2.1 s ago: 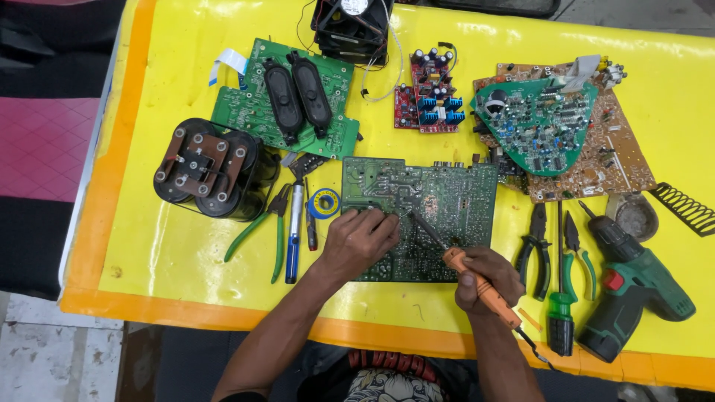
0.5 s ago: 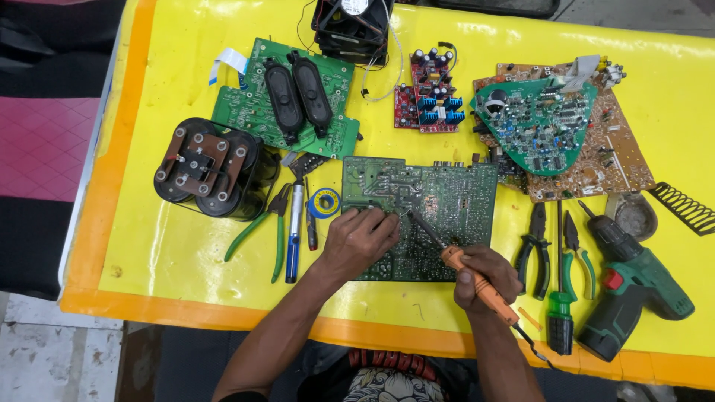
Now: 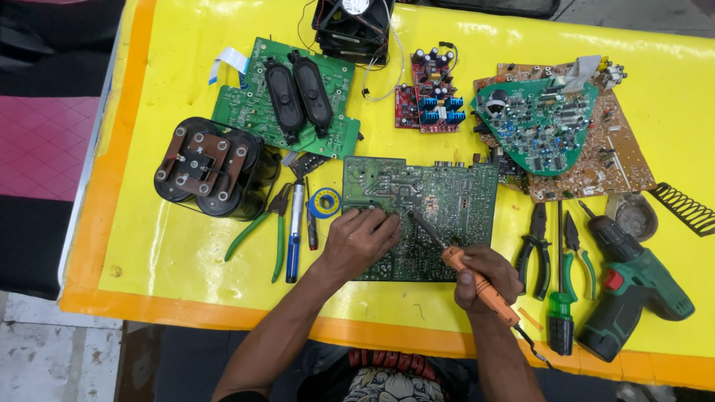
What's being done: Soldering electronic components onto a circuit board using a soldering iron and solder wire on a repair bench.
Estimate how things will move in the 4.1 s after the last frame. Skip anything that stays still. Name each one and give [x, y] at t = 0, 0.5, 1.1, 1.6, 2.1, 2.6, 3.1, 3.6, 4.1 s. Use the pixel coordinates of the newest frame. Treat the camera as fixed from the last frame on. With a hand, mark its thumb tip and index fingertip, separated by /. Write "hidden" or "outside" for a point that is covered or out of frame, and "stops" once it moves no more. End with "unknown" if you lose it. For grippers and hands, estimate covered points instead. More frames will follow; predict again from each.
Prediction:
orange-handled soldering iron: [466, 270] [467, 272] [553, 245] [447, 257] [701, 318] outside outside outside hidden
left hand: [400, 225]/[393, 224] [399, 222]/[394, 222] [407, 229]/[404, 229] [413, 257]/[414, 253] [362, 237]/[362, 237] [357, 231]/[354, 228] [358, 229]/[355, 226] [356, 233]/[340, 209] [342, 222]/[339, 188]
right hand: [468, 270]/[466, 262] [471, 270]/[466, 262] [539, 273]/[560, 249] [424, 257]/[423, 261] outside/[712, 301] outside outside outside outside/[703, 247]

